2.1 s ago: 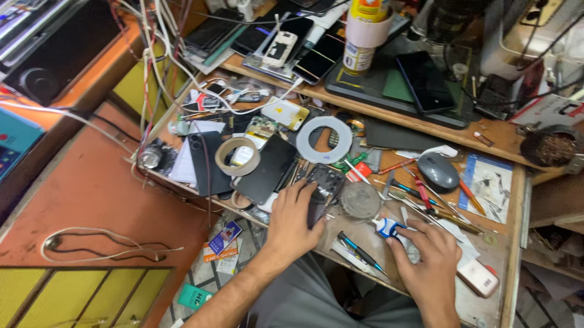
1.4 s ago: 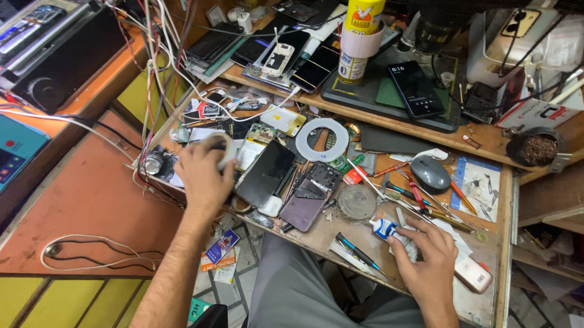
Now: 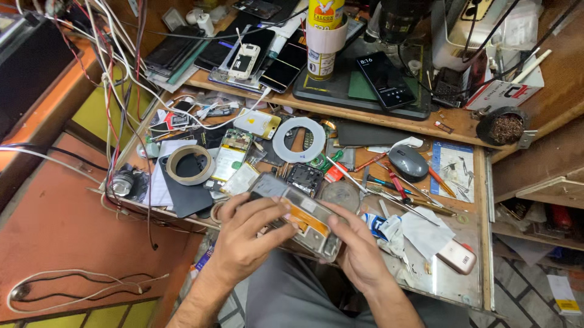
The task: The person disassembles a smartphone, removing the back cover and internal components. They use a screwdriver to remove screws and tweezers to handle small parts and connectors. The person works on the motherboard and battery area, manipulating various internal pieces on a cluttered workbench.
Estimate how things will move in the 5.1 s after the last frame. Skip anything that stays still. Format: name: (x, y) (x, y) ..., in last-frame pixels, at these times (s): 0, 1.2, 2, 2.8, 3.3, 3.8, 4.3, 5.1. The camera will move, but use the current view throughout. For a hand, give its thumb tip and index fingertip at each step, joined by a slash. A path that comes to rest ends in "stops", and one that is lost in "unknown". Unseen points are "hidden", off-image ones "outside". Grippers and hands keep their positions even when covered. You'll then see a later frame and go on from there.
opened smartphone with orange flex cable: (297, 217) (311, 215) (326, 212) (335, 215) (337, 225) (335, 225) (327, 223) (259, 218)
red precision screwdriver: (397, 184) (397, 184) (415, 187) (415, 202) (381, 186) (379, 188) (365, 185) (284, 164)
small gray motherboard cover: (269, 188) (313, 182) (331, 179) (341, 183) (346, 191) (346, 192) (337, 189) (263, 183)
left hand: (278, 230)/(291, 230) (287, 178)/(321, 169) (307, 175)/(338, 164) (317, 178)/(357, 184) (325, 185)/(361, 191) (331, 189)/(349, 176) (323, 184)/(342, 173) (246, 175)/(267, 168)
right hand: (336, 216)/(315, 202) (407, 204)/(412, 195) (427, 190)/(427, 185) (427, 197)/(434, 191) (392, 188)/(399, 181) (381, 185)/(386, 181) (367, 192)/(371, 181) (277, 174)/(280, 153)

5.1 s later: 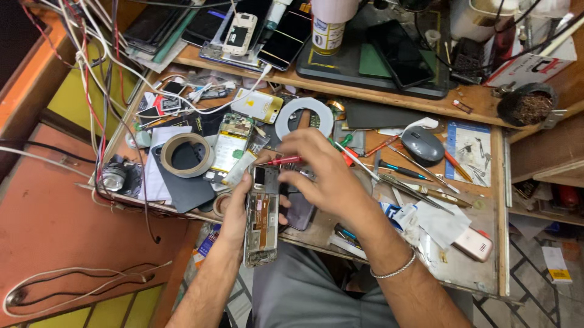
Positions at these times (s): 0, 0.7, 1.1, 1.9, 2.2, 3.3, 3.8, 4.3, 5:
opened smartphone with orange flex cable: (263, 215) (251, 206) (245, 209) (264, 214) (267, 208) (299, 183) (306, 196) (308, 199) (299, 186)
red precision screwdriver: (290, 160) (309, 166) (400, 177) (399, 191) stops
small gray motherboard cover: (266, 179) (250, 172) (250, 169) (258, 167) (258, 168) hidden hidden hidden (297, 184)
left hand: (246, 172)/(268, 160) (224, 168)/(263, 158) (231, 170)/(264, 165) (247, 185)/(266, 186) (261, 182)/(276, 181) (315, 187)/(310, 179) (322, 198)/(319, 195) (324, 202)/(323, 196) (317, 193)/(305, 181)
right hand: (284, 174)/(286, 148) (309, 167)/(309, 161) (395, 177)/(401, 168) (283, 271)/(290, 240) (283, 251)/(289, 230) (313, 189)/(334, 181) (320, 202)/(343, 195) (320, 202)/(344, 200) (321, 200)/(336, 198)

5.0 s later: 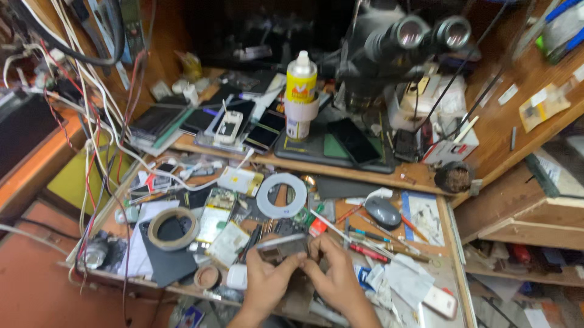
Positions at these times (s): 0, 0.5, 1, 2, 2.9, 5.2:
opened smartphone with orange flex cable: (285, 250) (287, 247) (310, 254) (334, 252) (340, 249) (344, 242)
white charging cable: (187, 187) (187, 187) (187, 187) (199, 185) (189, 186) (238, 189)
small gray motherboard cover: (283, 248) (285, 241) (298, 226) (323, 223) (329, 220) (335, 213)
left hand: (300, 255)/(289, 245) (301, 250)/(296, 239) (291, 238)/(274, 209) (268, 155)/(258, 166) (251, 147)/(253, 163) unknown
right hand: (304, 261)/(316, 258) (296, 259)/(318, 260) (326, 263)/(319, 256) (350, 259)/(342, 255) (357, 256)/(350, 258) (360, 249)/(353, 251)

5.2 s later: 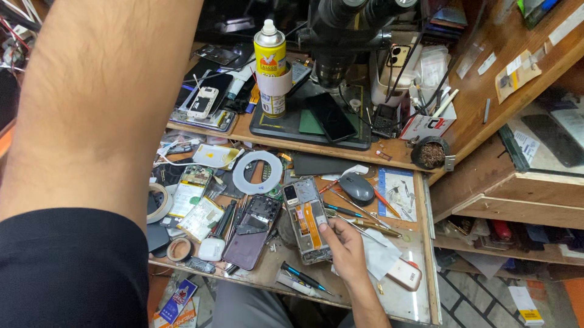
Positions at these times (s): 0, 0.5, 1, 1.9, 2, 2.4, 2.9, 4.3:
opened smartphone with orange flex cable: (308, 220) (309, 217) (301, 227) (297, 228) (295, 226) (292, 225) (295, 225) (290, 223)
small gray motherboard cover: (300, 192) (307, 189) (297, 197) (292, 200) (291, 199) (285, 201) (288, 205) (283, 203)
right hand: (323, 227)/(317, 229) (324, 232)/(319, 222) (317, 242)/(308, 233) (310, 236)/(316, 236) (309, 235)/(315, 235) (303, 236)/(307, 223) (304, 233)/(314, 227) (303, 240)/(305, 231)

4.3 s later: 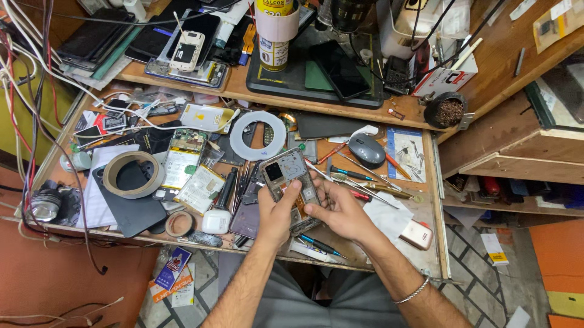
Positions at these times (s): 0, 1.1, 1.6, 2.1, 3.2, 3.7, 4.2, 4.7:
opened smartphone with orange flex cable: (293, 191) (293, 191) (292, 191) (282, 187) (278, 181) (300, 177) (308, 188) (305, 183)
small gray motherboard cover: (284, 169) (280, 168) (282, 167) (265, 166) (254, 171) (274, 192) (296, 216) (297, 214)
left hand: (298, 183)/(306, 173) (295, 182)/(298, 172) (297, 181)/(301, 172) (283, 177)/(286, 166) (279, 174)/(274, 157) (264, 192)/(283, 168) (293, 164)/(324, 171) (285, 164)/(319, 169)
right hand: (306, 209)/(308, 198) (303, 203)/(303, 187) (301, 201)/(302, 188) (307, 214)/(323, 201) (307, 199)/(323, 189) (333, 168)/(338, 157) (324, 170)/(333, 151) (318, 160)/(331, 147)

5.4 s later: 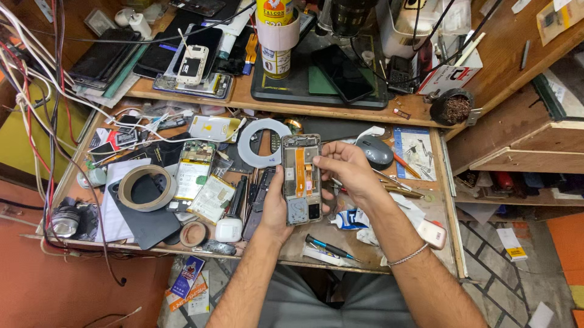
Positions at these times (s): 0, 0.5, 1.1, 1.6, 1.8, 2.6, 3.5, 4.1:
opened smartphone with orange flex cable: (302, 179) (299, 178) (296, 178) (292, 176) (291, 173) (296, 173) (284, 170) (278, 172)
left hand: (278, 165)/(321, 170) (272, 166)/(309, 168) (273, 168)/(304, 164) (268, 167)/(300, 160) (265, 166)/(300, 155) (269, 167)/(307, 159) (257, 171)/(289, 152) (250, 180)/(279, 149)
right hand: (317, 160)/(319, 157) (309, 184)/(316, 177) (303, 198)/(311, 184) (299, 199)/(314, 183) (299, 203)/(315, 180) (301, 202)/(301, 176) (297, 201)/(305, 180) (299, 200)/(320, 189)

